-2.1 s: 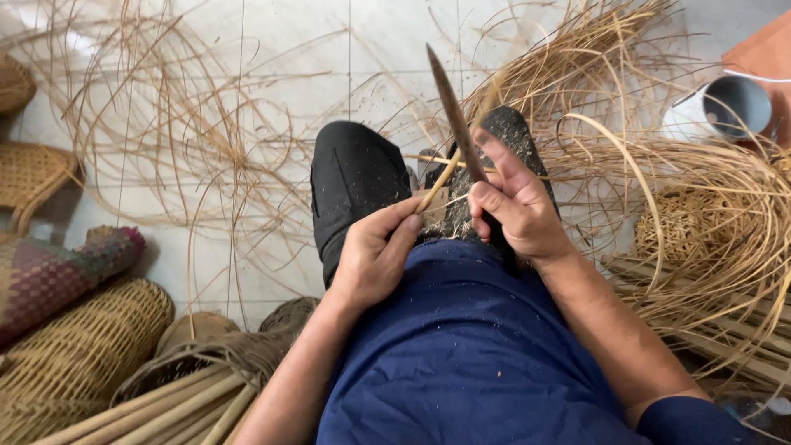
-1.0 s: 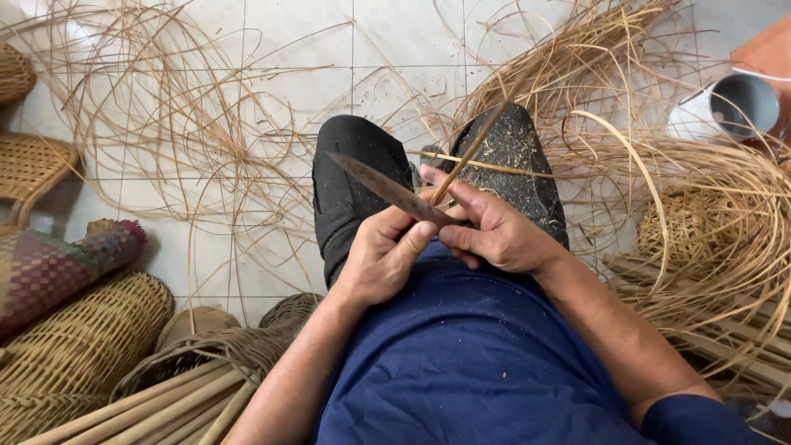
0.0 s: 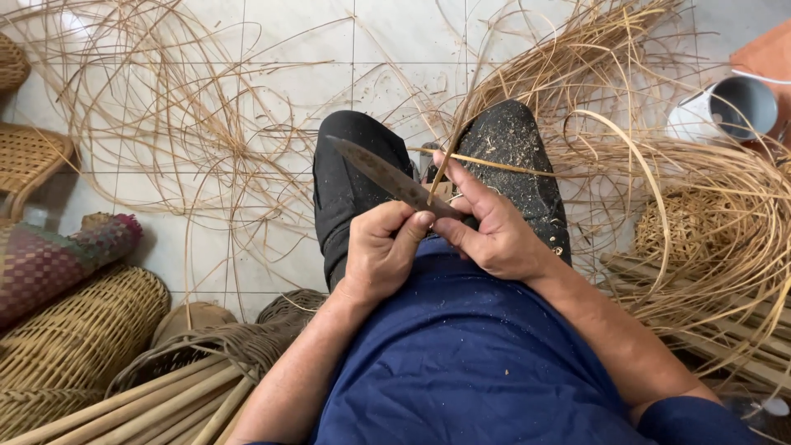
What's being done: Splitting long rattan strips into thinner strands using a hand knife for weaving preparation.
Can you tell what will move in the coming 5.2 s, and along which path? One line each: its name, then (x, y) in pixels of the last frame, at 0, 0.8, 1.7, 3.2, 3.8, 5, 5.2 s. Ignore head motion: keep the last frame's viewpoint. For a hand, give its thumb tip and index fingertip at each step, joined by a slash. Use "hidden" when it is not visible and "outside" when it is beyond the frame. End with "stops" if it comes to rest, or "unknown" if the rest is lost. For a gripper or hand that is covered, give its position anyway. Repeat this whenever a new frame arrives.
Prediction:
black-handled knife: (418, 198) (420, 215) (474, 194) (425, 215) (587, 115) (541, 161) (435, 221)
long rattan strip: (457, 130) (460, 129) (448, 104) (464, 109) (425, 115) (522, 114) (545, 113)
left hand: (432, 213)/(439, 221) (420, 229)/(437, 233) (404, 217)/(416, 178) (418, 222)/(436, 207) (394, 229)/(410, 206) (409, 232)/(421, 237) (415, 229)/(429, 224)
right hand: (439, 226)/(436, 154) (443, 240)/(426, 200) (489, 223)/(465, 163) (443, 241)/(425, 200) (579, 125)/(566, 68) (530, 143)/(512, 104) (457, 226)/(432, 197)

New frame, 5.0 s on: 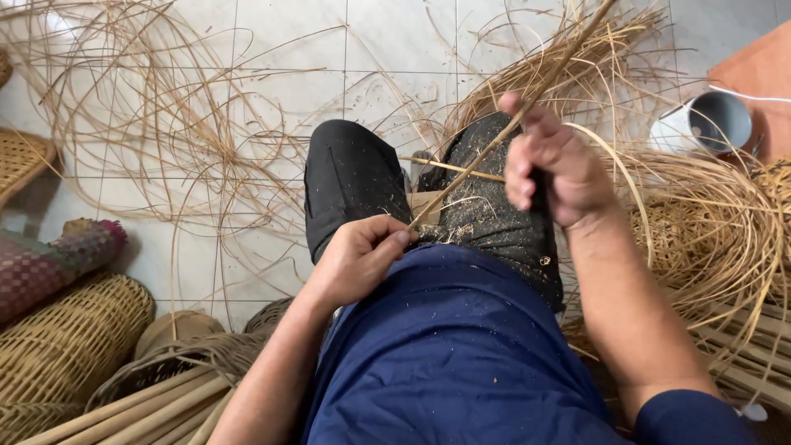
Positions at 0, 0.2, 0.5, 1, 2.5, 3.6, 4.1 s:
black-handled knife: (531, 167) (427, 225) (519, 131) (521, 180) (502, 159) (477, 218) (508, 181)
long rattan strip: (513, 121) (535, 119) (516, 139) (506, 119) (511, 143) (492, 183) (510, 154)
left hand: (402, 236)/(413, 241) (407, 233)/(422, 228) (404, 248)/(422, 240) (428, 222)/(434, 224) (409, 245)/(413, 249) stops
right hand: (521, 149)/(503, 111) (449, 230)/(424, 202) (525, 155)/(504, 121) (509, 167)/(484, 128) (503, 185)/(487, 151) (489, 222)/(465, 182) (510, 206)/(490, 165)

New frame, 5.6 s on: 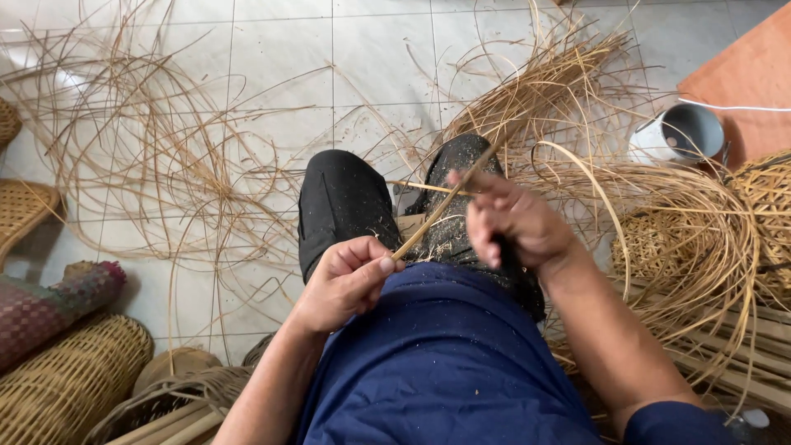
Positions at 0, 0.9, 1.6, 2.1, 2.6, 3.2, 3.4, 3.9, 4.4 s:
black-handled knife: (488, 229) (465, 225) (430, 223) (414, 232) (408, 228) (407, 232) (414, 231) (604, 120) (430, 241)
long rattan strip: (463, 183) (441, 179) (503, 126) (451, 153) (452, 162) (468, 134) (466, 139) (425, 149) (429, 148)
left hand: (389, 261)/(394, 269) (405, 246)/(406, 247) (398, 244)/(411, 230) (417, 230)/(422, 237) (413, 233)/(419, 236) (408, 243)/(414, 256) (408, 251)/(416, 256) (370, 265)/(388, 245) (383, 244)/(400, 239)
right hand: (478, 222)/(452, 177) (457, 217)/(430, 180) (438, 238)/(413, 202) (426, 247)/(403, 208) (425, 249)/(412, 201) (415, 259)/(406, 214) (429, 261)/(416, 222) (610, 93)/(595, 81) (454, 262)/(424, 209)

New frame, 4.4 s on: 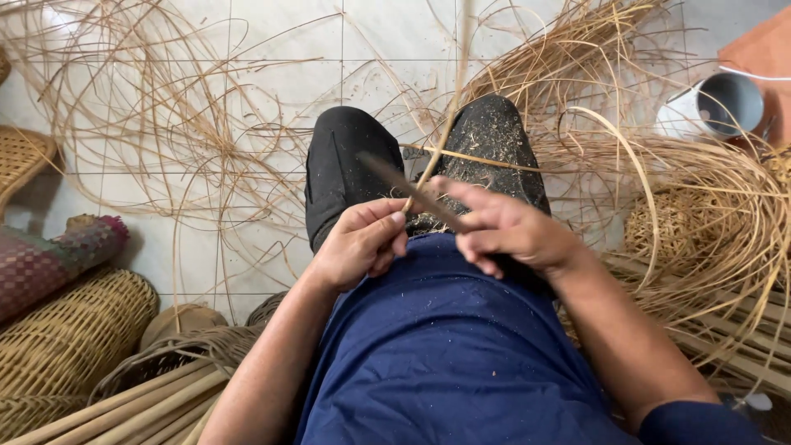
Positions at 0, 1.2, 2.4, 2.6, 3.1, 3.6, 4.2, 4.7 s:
black-handled knife: (445, 216) (442, 199) (512, 130) (555, 114) (475, 182) (472, 178) (438, 187) (447, 172)
long rattan strip: (450, 117) (459, 127) (495, 167) (515, 136) (548, 93) (528, 84) (480, 108) (481, 125)
left hand: (395, 218)/(413, 213) (403, 223)/(421, 219) (373, 133)/(362, 118) (430, 216)/(441, 200) (426, 205)/(441, 204) (421, 209)/(436, 206) (453, 192)/(458, 207) (432, 199)/(447, 199)
right hand: (470, 240)/(440, 182) (451, 226)/(426, 169) (488, 169)/(488, 144) (528, 118)/(538, 100) (480, 200)/(458, 161) (476, 186)/(458, 158) (452, 204)/(430, 167) (459, 191)/(447, 145)

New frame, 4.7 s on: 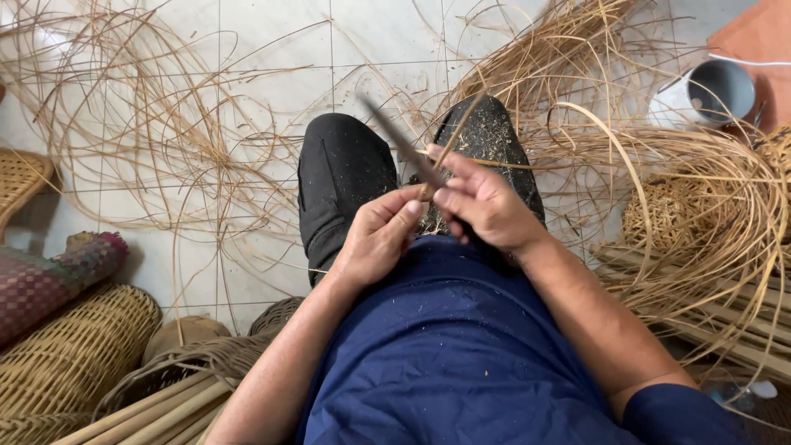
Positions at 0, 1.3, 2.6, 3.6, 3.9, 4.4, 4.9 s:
black-handled knife: (430, 176) (420, 209) (414, 195) (421, 189) (498, 207) (483, 204) (480, 210)
long rattan strip: (460, 127) (466, 115) (479, 100) (464, 105) (561, 117) (526, 89) (508, 112)
left hand: (416, 203)/(431, 202) (408, 207)/(419, 213) (403, 208)/(420, 210) (400, 212)/(417, 201) (397, 204)/(410, 188) (407, 206)/(414, 206) (404, 213)/(410, 212)
right hand: (443, 193)/(429, 149) (434, 219)/(410, 174) (423, 226)/(430, 174) (443, 210)/(427, 171) (487, 197)/(473, 174) (463, 202)/(440, 160) (468, 183)/(444, 150)

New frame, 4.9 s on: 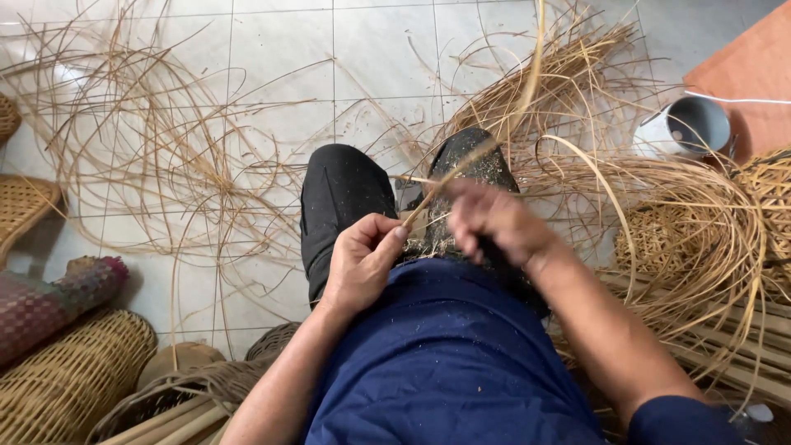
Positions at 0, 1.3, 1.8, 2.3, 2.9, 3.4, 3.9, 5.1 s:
black-handled knife: (476, 229) (483, 184) (491, 145) (430, 205) (422, 217) (431, 194) (420, 210) (447, 205)
long rattan strip: (501, 136) (496, 106) (507, 99) (493, 100) (483, 115) (478, 107) (446, 113) (491, 145)
left hand: (404, 231)/(409, 230) (396, 231)/(401, 228) (395, 237)/(399, 235) (408, 213)/(420, 204) (416, 214)/(426, 221) (413, 212)/(414, 218) (403, 214)/(416, 215) (415, 230)/(426, 214)
right hand: (464, 203)/(441, 171) (471, 190)/(447, 150) (494, 159)/(483, 123) (439, 222)/(423, 189) (430, 233)/(412, 180) (439, 215)/(425, 174) (438, 233)/(434, 170) (456, 214)/(434, 176)

